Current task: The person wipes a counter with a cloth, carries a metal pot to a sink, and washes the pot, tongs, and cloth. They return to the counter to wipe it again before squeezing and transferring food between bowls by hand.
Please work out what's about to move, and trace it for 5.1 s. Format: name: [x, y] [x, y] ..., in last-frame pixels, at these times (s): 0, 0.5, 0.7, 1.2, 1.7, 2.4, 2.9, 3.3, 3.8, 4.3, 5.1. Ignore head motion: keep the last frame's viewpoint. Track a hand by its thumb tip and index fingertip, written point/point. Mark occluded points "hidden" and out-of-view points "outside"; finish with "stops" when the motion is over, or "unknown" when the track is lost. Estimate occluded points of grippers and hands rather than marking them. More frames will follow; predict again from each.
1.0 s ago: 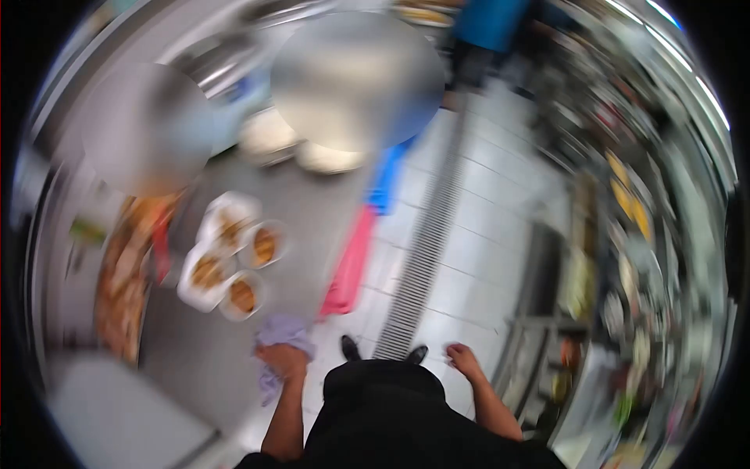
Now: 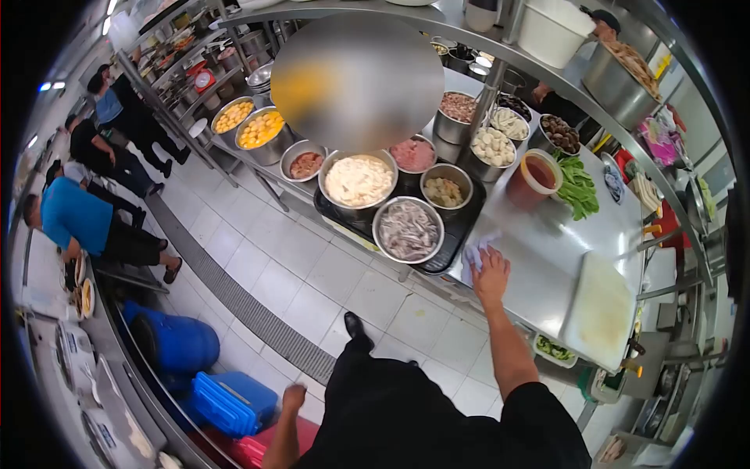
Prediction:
light purple cloth: [476, 258] [483, 241] [483, 244] [397, 178] [269, 151] [180, 142] [203, 106] [203, 93] [212, 108] [209, 103] [197, 188]
metal pot of creamy white food: [357, 185] [360, 179] [356, 176] [328, 150] [205, 139] [166, 121] [179, 112] [219, 106] [249, 94] stops
left hand: [306, 385]/[305, 388] [350, 209]/[335, 199] [348, 200]/[332, 194] [322, 173]/[302, 173] [169, 163]/[159, 161] [151, 142]/[143, 135] [162, 125]/[163, 126] [208, 114]/[210, 115] [240, 99]/[242, 102] [232, 133]/[233, 136] [198, 183]/[209, 181]
right hand: [481, 263]/[493, 251] [482, 258]/[494, 241] [483, 260]/[493, 243] [388, 184]/[407, 176] [217, 102]/[208, 106] [191, 111]/[181, 118] [200, 100]/[203, 101] [198, 94]/[206, 94] [206, 108]/[214, 110] [202, 101]/[210, 105] [197, 181]/[199, 184]

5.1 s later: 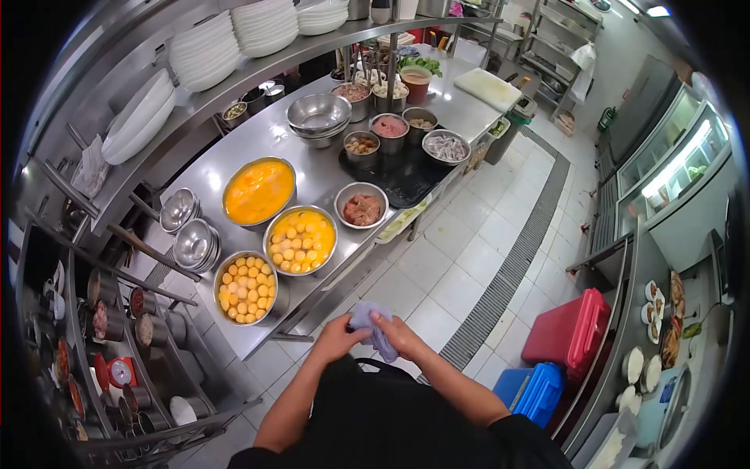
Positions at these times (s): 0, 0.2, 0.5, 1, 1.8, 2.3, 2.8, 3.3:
light purple cloth: [373, 327] [420, 309] [496, 295] [513, 198] [474, 107] [477, 99] [457, 137] [417, 212]
metal pot of raw squid strips: [445, 149] [445, 149] [445, 149] [445, 149] [444, 149] [440, 120] [434, 106] [389, 258]
left hand: [360, 330]/[357, 318] [413, 305]/[411, 300] [440, 262]/[439, 261] [444, 190]/[444, 194] [445, 155]/[434, 153] [447, 127]/[428, 124] [450, 107]/[430, 104] [421, 279]/[385, 287]
right hand: [376, 311]/[365, 326] [418, 297]/[410, 300] [509, 279]/[499, 283] [528, 183]/[516, 184] [455, 107]/[454, 102] [479, 89]/[467, 89] [436, 102]/[424, 109] [387, 202]/[390, 220]

